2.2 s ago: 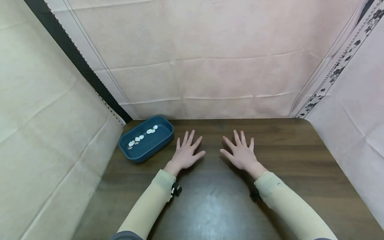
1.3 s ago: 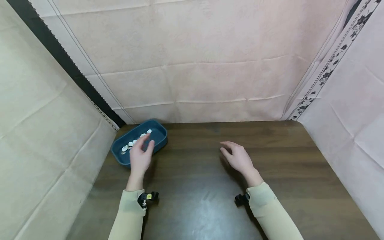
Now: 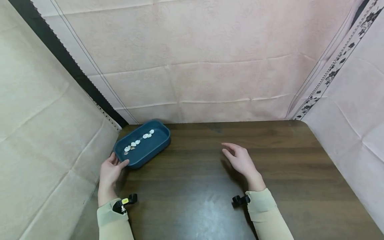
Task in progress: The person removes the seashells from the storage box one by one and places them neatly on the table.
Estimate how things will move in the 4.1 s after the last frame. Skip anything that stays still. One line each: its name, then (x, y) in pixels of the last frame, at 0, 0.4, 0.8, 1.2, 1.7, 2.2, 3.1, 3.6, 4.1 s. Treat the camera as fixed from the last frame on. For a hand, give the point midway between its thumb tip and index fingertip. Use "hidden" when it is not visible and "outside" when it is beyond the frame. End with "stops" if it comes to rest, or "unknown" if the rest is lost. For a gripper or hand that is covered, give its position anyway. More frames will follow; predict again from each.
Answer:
dark blue plastic storage box: (142, 143) (143, 143) (155, 143) (173, 142) (190, 142) stops
small white seashell: (145, 136) (145, 136) (145, 136) (145, 136) (145, 136) (145, 136) (145, 136) (187, 132) (186, 133)
left hand: (119, 154) (120, 155) (132, 152) (148, 148) (164, 145) stops
right hand: (221, 147) (223, 147) (224, 147) (225, 146) (225, 145) (214, 140) (196, 136) stops

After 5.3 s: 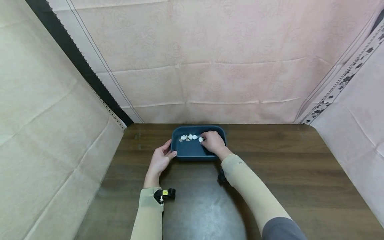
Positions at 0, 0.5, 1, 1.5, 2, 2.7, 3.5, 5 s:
small white seashell: (201, 139) (200, 139) (200, 133) (211, 133) (227, 141) (235, 147) (236, 152) (236, 153)
right hand: (199, 140) (198, 139) (198, 133) (209, 133) (225, 140) (233, 148) (234, 154) (234, 154)

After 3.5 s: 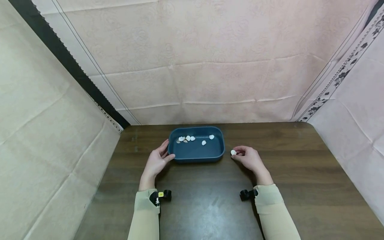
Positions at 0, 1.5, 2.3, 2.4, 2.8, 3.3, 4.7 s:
right hand: (232, 153) (232, 154) (232, 154) (232, 154) (232, 154) (234, 152) (204, 142)

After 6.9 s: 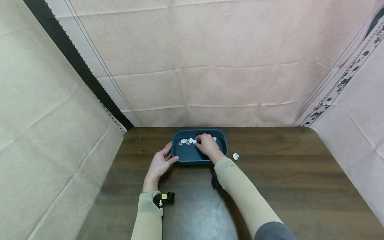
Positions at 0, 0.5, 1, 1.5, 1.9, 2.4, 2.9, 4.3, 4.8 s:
small white seashell: (195, 141) (195, 141) (195, 141) (195, 142) (195, 142) (196, 142) (197, 141) (210, 140) (219, 141)
right hand: (193, 142) (194, 142) (194, 142) (194, 142) (194, 142) (194, 142) (195, 141) (208, 140) (217, 141)

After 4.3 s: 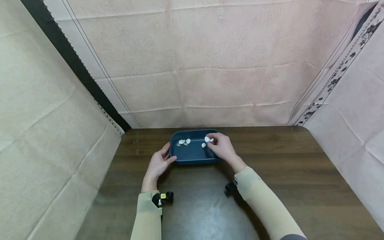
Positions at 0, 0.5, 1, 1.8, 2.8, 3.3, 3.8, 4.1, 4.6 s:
small white seashell: (207, 139) (216, 140) (230, 144) (239, 154) stops
right hand: (205, 139) (214, 141) (228, 144) (238, 155) stops

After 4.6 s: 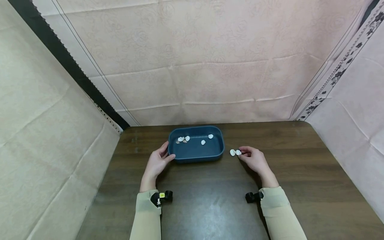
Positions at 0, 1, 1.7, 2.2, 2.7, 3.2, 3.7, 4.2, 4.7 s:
right hand: (238, 152) (238, 150) (226, 145) (206, 150) (195, 149) (191, 146) (189, 142) (189, 141) (187, 139)

